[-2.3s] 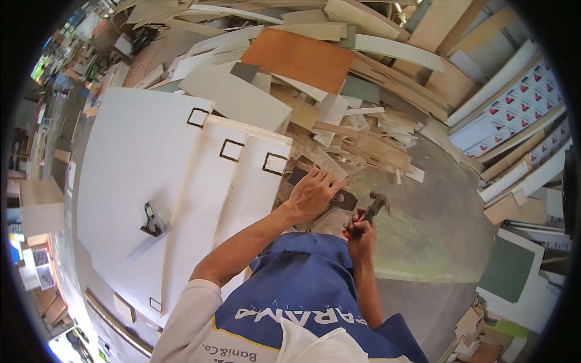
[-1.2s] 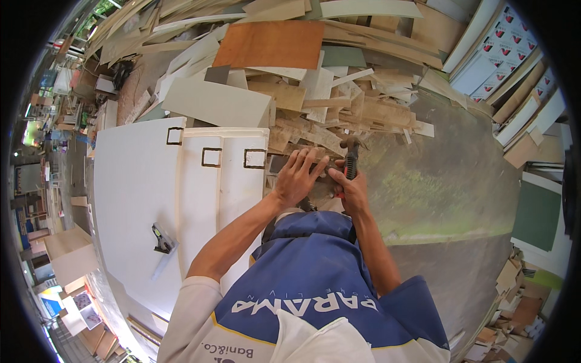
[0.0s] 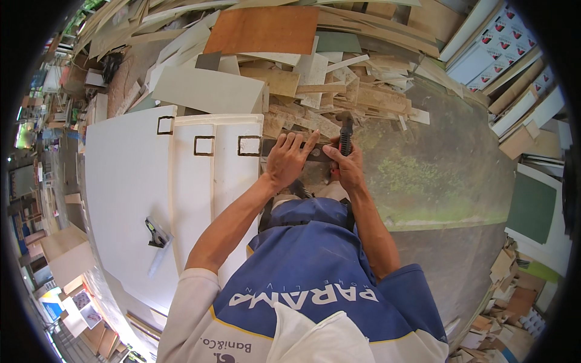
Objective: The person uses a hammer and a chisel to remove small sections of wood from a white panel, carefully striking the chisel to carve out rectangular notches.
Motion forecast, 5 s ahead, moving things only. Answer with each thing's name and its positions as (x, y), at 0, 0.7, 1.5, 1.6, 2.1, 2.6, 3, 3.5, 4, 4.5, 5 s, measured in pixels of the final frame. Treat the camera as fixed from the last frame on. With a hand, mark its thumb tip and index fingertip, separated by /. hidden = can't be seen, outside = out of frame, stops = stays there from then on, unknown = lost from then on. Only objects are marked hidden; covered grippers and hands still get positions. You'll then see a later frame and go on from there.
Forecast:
claw hammer with black and red handle: (345, 143) (353, 146) (356, 174) (377, 174) (366, 173) (336, 171) (369, 168) (385, 177) (364, 162) (348, 144) (350, 144)
flat dark metal chisel blade: (297, 150) (298, 148) (299, 148) (299, 149) (296, 147) (288, 146) (322, 157) (349, 158) (316, 155) (300, 147) (298, 149)
left hand: (302, 152)/(317, 130) (300, 149)/(315, 127) (302, 149)/(316, 126) (304, 149)/(316, 127) (301, 146)/(311, 125) (295, 147)/(307, 125) (333, 160)/(340, 142) (269, 147)/(245, 132) (314, 177)/(318, 148) (305, 155)/(315, 131) (306, 156)/(315, 131)
right hand: (325, 148)/(332, 143) (348, 140)/(342, 145) (352, 170)/(350, 176) (373, 166)/(371, 172) (363, 169)/(363, 178) (328, 175)/(325, 176) (353, 161)/(359, 163) (371, 169)/(376, 169) (346, 159)/(354, 157) (328, 142)/(338, 139) (328, 144)/(341, 141)

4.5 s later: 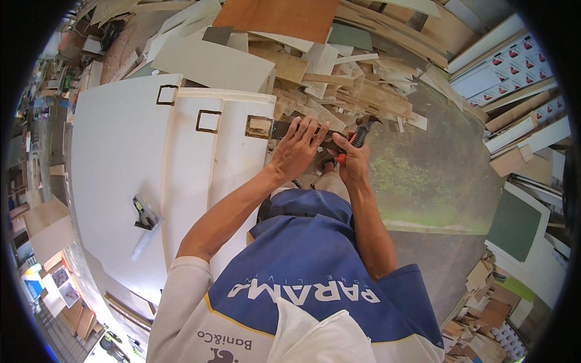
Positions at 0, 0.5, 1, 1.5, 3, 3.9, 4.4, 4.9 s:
claw hammer with black and red handle: (357, 140) (359, 140) (359, 144) (355, 155) (341, 172) (337, 165) (340, 161) (377, 171)
flat dark metal chisel blade: (308, 135) (306, 138) (304, 139) (308, 139) (306, 137) (300, 132) (286, 129) (329, 154)
left hand: (312, 145)/(326, 122) (313, 145)/(327, 122) (314, 140)/(317, 132) (314, 144)/(319, 133) (316, 140)/(317, 131) (308, 137)/(312, 123) (303, 131)/(306, 120) (342, 173)/(352, 157)
right hand: (338, 135)/(347, 133) (337, 137)/(350, 135) (335, 140)/(349, 141) (338, 151)/(344, 151) (330, 174)/(331, 175) (332, 167)/(333, 169) (324, 163)/(326, 163) (360, 167)/(371, 163)

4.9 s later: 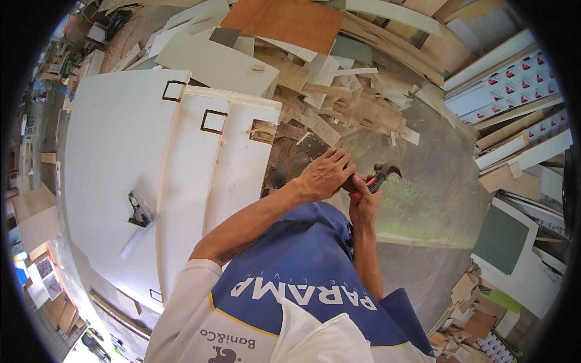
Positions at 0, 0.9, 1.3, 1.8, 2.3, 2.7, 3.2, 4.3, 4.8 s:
claw hammer with black and red handle: (373, 183) (370, 163) (368, 143) (370, 141) (365, 143) (375, 161) (365, 186) (345, 182) (339, 181)
flat dark metal chisel blade: (329, 163) (316, 156) (311, 147) (314, 148) (313, 146) (312, 147) (311, 147) stops
left hand: (340, 183)/(351, 168) (320, 170)/(334, 143) (319, 148)/(327, 125) (325, 147)/(327, 132) (323, 148)/(325, 137) (321, 149)/(323, 138) (319, 149)/(322, 139) stops
right hand: (358, 178)/(367, 175) (349, 163)/(361, 156) (346, 146)/(358, 138) (348, 145)/(361, 135) (348, 145)/(355, 140) (360, 157)/(364, 156) (359, 180)/(354, 183) (335, 183)/(335, 182) (329, 183)/(331, 182)

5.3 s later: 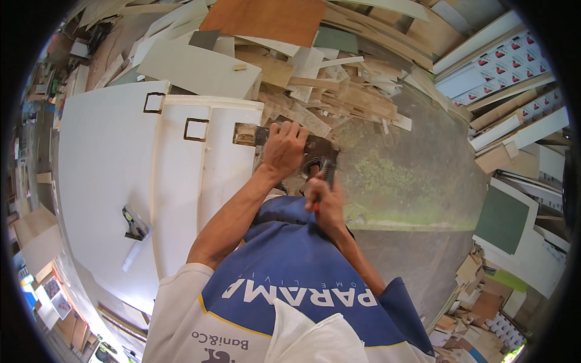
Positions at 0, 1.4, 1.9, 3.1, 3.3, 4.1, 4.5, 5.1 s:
claw hammer with black and red handle: (325, 177) (323, 173) (321, 170) (322, 167) (319, 168) (317, 167) (328, 165) (312, 168)
flat dark metal chisel blade: (293, 141) (287, 138) (286, 136) (284, 135) (284, 135) (280, 134) (281, 132) (275, 135)
left hand: (298, 143)/(301, 133) (295, 138)/(295, 130) (293, 136)/(294, 128) (290, 134)/(291, 127) (290, 134)/(290, 128) (288, 132)/(287, 126) stops
right hand: (314, 179)/(317, 177) (310, 176)/(314, 173) (310, 173)/(315, 170) (311, 173)/(315, 170) (304, 176)/(309, 170) (303, 175)/(308, 170) (308, 170)/(311, 167) (300, 173)/(304, 171)

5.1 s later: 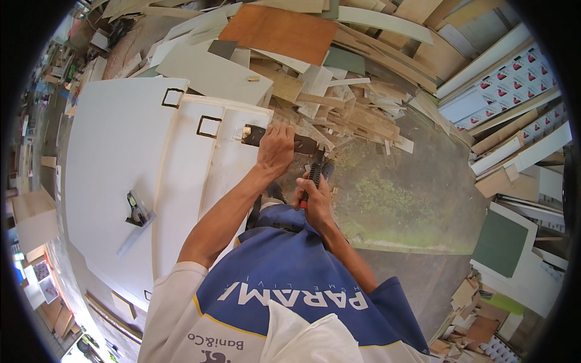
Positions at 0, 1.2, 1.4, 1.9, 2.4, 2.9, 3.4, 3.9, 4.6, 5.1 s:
claw hammer with black and red handle: (314, 174) (371, 170) (380, 155) (384, 141) (395, 152) (387, 147) (384, 142) (378, 134) (354, 168) (345, 170)
flat dark metal chisel blade: (281, 142) (341, 167) (347, 157) (356, 149) (372, 153) (366, 152) (363, 146) (350, 137) (322, 169) (314, 164)
left hand: (291, 140)/(290, 133) (345, 178)/(348, 162) (323, 158)/(314, 139) (267, 148)/(242, 138) (273, 158)/(249, 142) (267, 151)/(238, 137) (275, 152)/(257, 143) (223, 149)/(208, 145) (223, 147)/(206, 128) (270, 174)/(274, 141)
right hand: (302, 178)/(306, 176) (350, 169)/(353, 167) (361, 154)/(365, 154) (368, 144)/(372, 143) (380, 150)/(384, 150) (374, 148)/(377, 148) (370, 143)/(374, 141) (366, 140)/(367, 135) (339, 174)/(343, 172) (328, 172)/(333, 168)

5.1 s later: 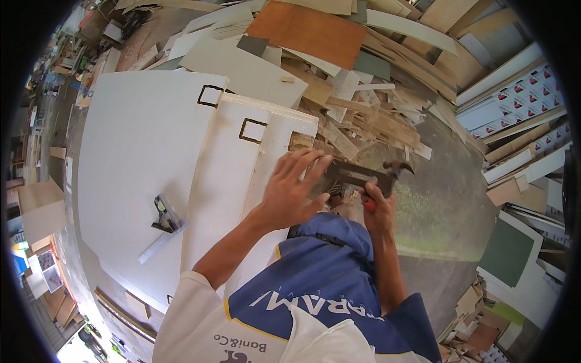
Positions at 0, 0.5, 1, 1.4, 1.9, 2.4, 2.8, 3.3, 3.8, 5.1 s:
claw hammer with black and red handle: (386, 183) (347, 160) (372, 182) (370, 183) (370, 184) (360, 185) (358, 183) (333, 179) (360, 180) (354, 179)
flat dark metal chisel blade: (356, 176) (308, 148) (304, 146) (301, 145) (299, 144) (299, 144) (299, 144) (296, 143) stops
left hand: (320, 187)/(328, 155) (322, 156)/(335, 137) (314, 154)/(333, 134) (310, 154)/(329, 135) (308, 156)/(327, 134) stops
right hand: (370, 184)/(374, 181) (332, 159)/(336, 157) (366, 177)/(366, 177) (363, 179)/(363, 179) (364, 180)/(363, 180) (349, 179)/(344, 179) (343, 177)/(341, 175) (323, 185)/(324, 180) (349, 176)/(348, 175) (337, 178)/(340, 178)

